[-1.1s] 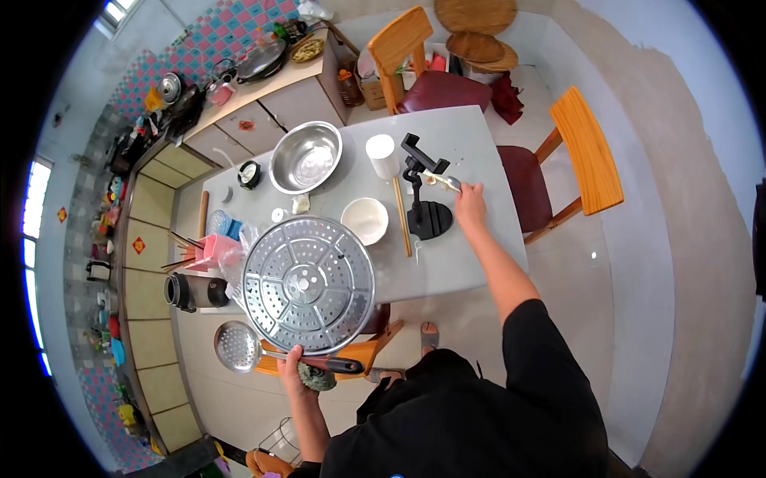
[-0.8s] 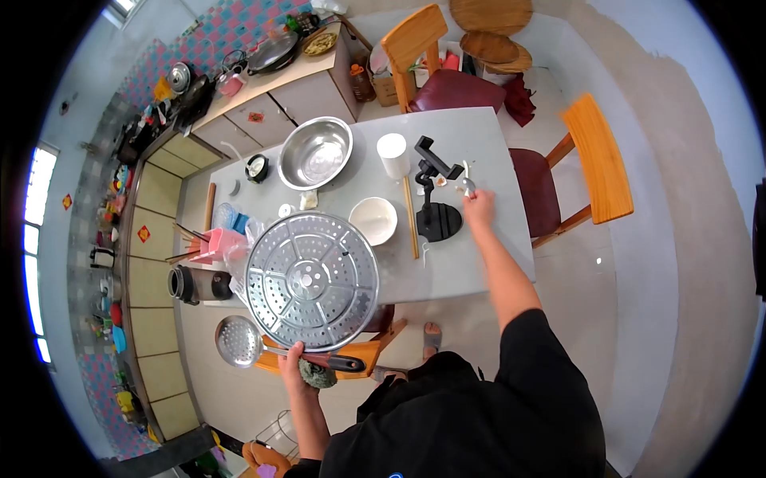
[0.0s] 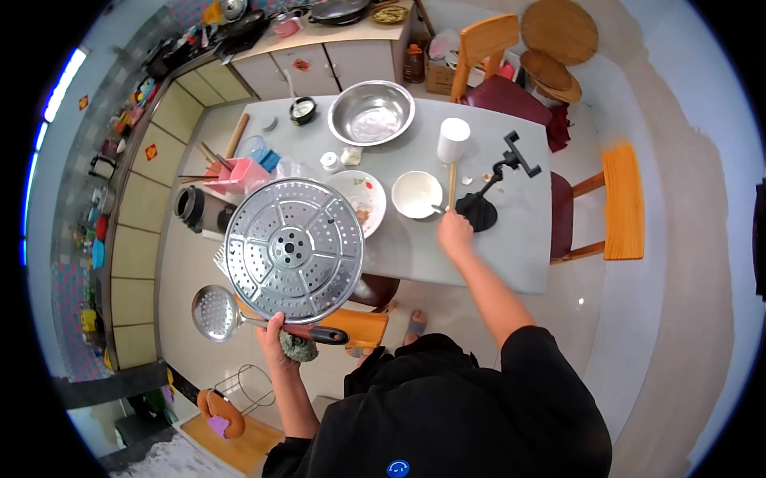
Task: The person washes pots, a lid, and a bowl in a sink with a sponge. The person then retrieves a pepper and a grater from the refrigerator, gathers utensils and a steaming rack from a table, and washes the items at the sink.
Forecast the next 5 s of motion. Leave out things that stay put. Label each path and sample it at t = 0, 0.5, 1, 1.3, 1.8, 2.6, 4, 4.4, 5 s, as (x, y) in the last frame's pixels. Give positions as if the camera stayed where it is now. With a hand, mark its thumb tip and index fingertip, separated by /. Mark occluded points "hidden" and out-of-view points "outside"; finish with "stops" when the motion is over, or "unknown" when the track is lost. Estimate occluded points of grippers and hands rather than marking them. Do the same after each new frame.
round perforated metal steaming rack: (293, 250) (272, 276) (273, 281) (274, 282) (259, 288) (211, 323) (125, 328) (114, 334) (98, 311)
metal skimmer with dark handle: (254, 321) (237, 348) (233, 351) (234, 350) (221, 353) (198, 380) (121, 356) (112, 357) (91, 326)
green scouring sponge: (298, 348) (279, 369) (273, 372) (273, 373) (260, 375) (227, 391) (126, 350) (115, 348) (94, 320)
flat white grater: (220, 258) (199, 295) (199, 297) (201, 296) (190, 306) (165, 351) (108, 348) (102, 353) (84, 322)
pair of wooden chopsticks: (451, 191) (451, 191) (428, 241) (423, 242) (419, 242) (362, 245) (111, 287) (103, 285) (94, 274)
metal spoon and cream-handled utensil: (440, 212) (437, 226) (425, 249) (420, 252) (408, 253) (357, 254) (112, 285) (103, 283) (95, 271)
left hand: (279, 314)/(280, 303) (256, 340)/(257, 329) (255, 346)/(254, 330) (255, 345)/(256, 331) (242, 351)/(241, 336) (209, 375)/(208, 365) (120, 345)/(122, 344) (110, 347)/(112, 347) (91, 319)/(93, 320)
right hand: (445, 217)/(450, 222) (433, 237)/(441, 235) (429, 245)/(428, 241) (420, 246)/(422, 243) (417, 253)/(412, 248) (339, 231)/(351, 228) (109, 284)/(110, 286) (101, 282)/(102, 284) (94, 271)/(94, 272)

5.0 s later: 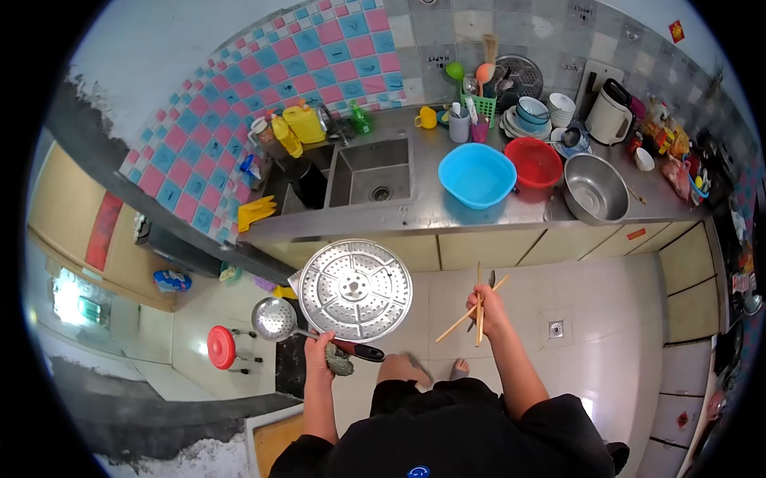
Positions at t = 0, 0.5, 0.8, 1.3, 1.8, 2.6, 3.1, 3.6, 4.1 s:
round perforated metal steaming rack: (354, 289) (353, 212) (337, 198) (341, 187) (377, 171) (392, 162) (382, 167) stops
metal skimmer with dark handle: (306, 333) (295, 214) (286, 193) (294, 179) (328, 162) hidden hidden hidden hidden
green scouring sponge: (339, 361) (310, 241) (301, 217) (305, 199) (327, 180) (345, 198) (339, 204) (337, 188) (342, 156)
flat white grater: (294, 281) (306, 179) (296, 164) (302, 156) (326, 172) (363, 196) (352, 198) stops
pair of wooden chopsticks: (476, 307) (478, 214) (452, 190) (396, 174) (408, 165) (403, 162) (418, 178) stops
metal spoon and cream-handled utensil: (483, 307) (484, 198) (457, 167) (394, 157) (400, 145) (394, 150) (409, 161) (393, 148) (393, 148)
blue plastic basin: (476, 176) (472, 169) (433, 150) (371, 158) (342, 139) stops
left hand: (331, 333)/(329, 320) (314, 219)/(317, 214) (304, 197)/(305, 195) (309, 182)/(311, 181) (338, 163)/(341, 169) (357, 186)/(356, 192) (347, 191)/(343, 191) (339, 177)/(339, 176) (325, 131)/(323, 130)
right hand: (477, 286)/(475, 291) (486, 196)/(484, 203) (455, 177)/(457, 182) (390, 168)/(393, 173) (398, 158)/(403, 165) (397, 154)/(403, 163) (410, 173)/(420, 176) (400, 160)/(405, 149) (341, 151)/(349, 152)

